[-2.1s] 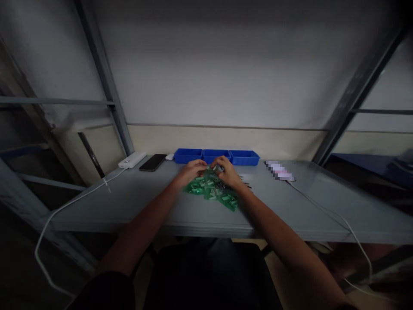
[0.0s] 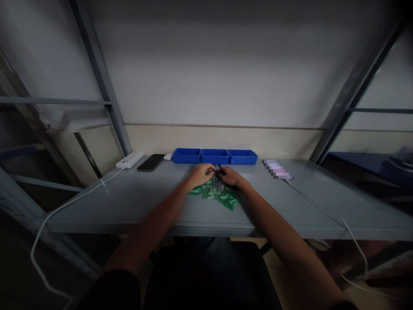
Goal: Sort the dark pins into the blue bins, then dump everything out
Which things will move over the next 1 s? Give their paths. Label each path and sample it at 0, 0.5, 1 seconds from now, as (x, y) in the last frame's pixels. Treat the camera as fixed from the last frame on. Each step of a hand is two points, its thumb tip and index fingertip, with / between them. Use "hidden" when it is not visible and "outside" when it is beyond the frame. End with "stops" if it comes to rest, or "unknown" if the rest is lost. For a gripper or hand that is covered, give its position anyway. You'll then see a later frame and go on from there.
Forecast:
left hand: (213, 173)/(216, 171) (218, 182)/(221, 181) (209, 165)/(211, 163)
right hand: (219, 175)/(218, 175) (219, 176)/(218, 175) (217, 166)/(215, 168)

